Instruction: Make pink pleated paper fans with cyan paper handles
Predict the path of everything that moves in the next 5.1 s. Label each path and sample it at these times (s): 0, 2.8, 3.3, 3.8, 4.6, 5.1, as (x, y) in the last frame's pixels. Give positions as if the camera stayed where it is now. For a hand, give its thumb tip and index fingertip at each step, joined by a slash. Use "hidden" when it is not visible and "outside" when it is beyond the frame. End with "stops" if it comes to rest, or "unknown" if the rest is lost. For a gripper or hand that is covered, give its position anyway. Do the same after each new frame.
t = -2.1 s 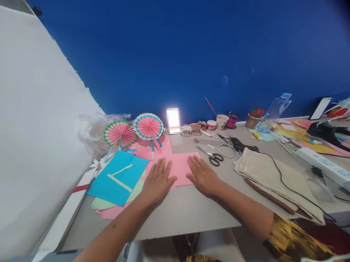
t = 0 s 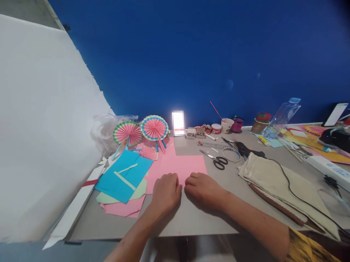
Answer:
pink paper sheet: (182, 167) (182, 167) (181, 176) (180, 185) (173, 181) (174, 156)

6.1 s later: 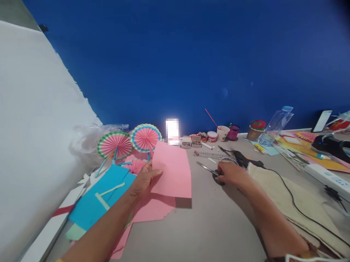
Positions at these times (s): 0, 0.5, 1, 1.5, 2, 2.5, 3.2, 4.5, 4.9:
pink paper sheet: (171, 170) (173, 167) (181, 183) (151, 153) (149, 153) (150, 153) (149, 153) (176, 181) (177, 184)
black-handled scissors: (213, 172) (204, 156) (200, 161) (195, 176) (195, 183) (195, 183) (196, 183) (211, 247) (210, 250)
left hand: (165, 171)/(164, 162) (165, 168)/(165, 157) (174, 175)/(176, 174) (142, 153)/(141, 147) (141, 153)/(139, 147) (142, 154)/(141, 147) (142, 154)/(141, 148) (181, 214)/(182, 196) (181, 222)/(182, 199)
right hand: (220, 178)/(219, 174) (203, 163)/(201, 163) (194, 168)/(197, 170) (198, 189)/(197, 195) (199, 198)/(197, 203) (202, 197)/(198, 204) (201, 197)/(198, 201) (217, 240)/outside (216, 246)/outside

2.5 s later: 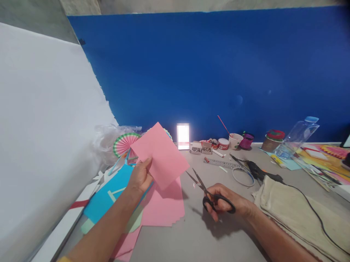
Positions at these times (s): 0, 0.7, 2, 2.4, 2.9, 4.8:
pink paper sheet: (161, 156) (160, 155) (186, 187) (187, 189) (187, 192) (186, 202)
black-handled scissors: (206, 191) (207, 191) outside outside outside outside
left hand: (154, 155)/(153, 149) (154, 156)/(153, 149) (190, 222)/(191, 203) (190, 231)/(192, 206) (190, 234)/(193, 218) (212, 224)/(205, 240)
right hand: (217, 208)/(210, 215) (214, 207)/(210, 211) (232, 258)/outside outside outside outside

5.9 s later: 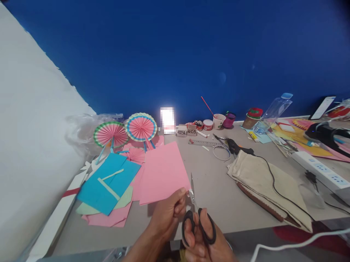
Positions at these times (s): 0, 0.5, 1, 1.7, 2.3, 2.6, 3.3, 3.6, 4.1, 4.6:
pink paper sheet: (164, 173) (160, 170) (160, 171) (162, 176) (163, 179) (163, 180) (165, 178) (168, 175) (170, 184) (171, 182)
black-handled scissors: (194, 205) (190, 201) (189, 199) (191, 198) (191, 199) (191, 200) (194, 199) (196, 201) (199, 203) (203, 198)
left hand: (187, 188)/(182, 200) (183, 186)/(177, 199) (182, 188)/(174, 206) (185, 193)/(175, 214) (184, 199)/(179, 221) (184, 201)/(182, 222) (183, 214)/(186, 226) (123, 182)/(146, 179) (166, 190)/(166, 181) (166, 189)/(164, 180)
right hand: (202, 208)/(187, 231) (197, 203)/(187, 234) (194, 200)/(185, 229) (194, 198)/(186, 221) (194, 198)/(186, 222) (193, 201)/(186, 224) (198, 202)/(190, 224) (204, 210)/(194, 226) (204, 209)/(196, 226) (214, 203)/(202, 225)

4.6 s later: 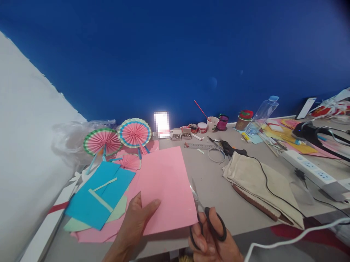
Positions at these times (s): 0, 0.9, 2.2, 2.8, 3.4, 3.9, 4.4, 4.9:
pink paper sheet: (167, 189) (169, 196) (168, 203) (167, 202) hidden hidden (158, 187) (151, 186)
black-handled scissors: (199, 205) (200, 206) (199, 201) (197, 197) (191, 179) (187, 170) (199, 166) (204, 163)
left hand: (161, 197)/(159, 187) (166, 203)/(162, 195) (168, 216)/(165, 204) (166, 214)/(164, 203) unknown
right hand: (210, 209)/(198, 234) (206, 212)/(198, 234) (206, 205)/(193, 226) (200, 199)/(191, 216) (195, 180)/(186, 199) (194, 170)/(188, 192) (197, 177)/(204, 178) (205, 170)/(211, 167)

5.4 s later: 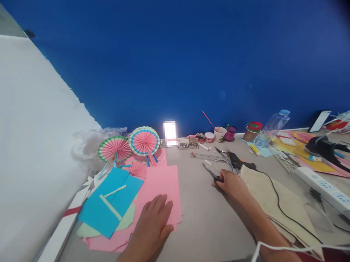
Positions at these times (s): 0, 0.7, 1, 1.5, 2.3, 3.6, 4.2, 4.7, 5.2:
pink paper sheet: (162, 192) (162, 194) (165, 196) (169, 186) stops
pink paper fan with green rim: (115, 149) (115, 149) (115, 149) (115, 149) (115, 149) (115, 149) (115, 151) (100, 148) (75, 143)
left hand: (166, 223)/(172, 205) (165, 217)/(171, 215) (178, 216)/(181, 223) (171, 207)/(172, 211) (167, 177)/(166, 182) (94, 148)/(99, 142) (100, 154)/(100, 147) unknown
right hand: (217, 183)/(221, 181) (218, 181)/(215, 180) (192, 215)/(187, 214) (196, 205)/(195, 202) (176, 188)/(178, 192) (176, 187)/(179, 191) stops

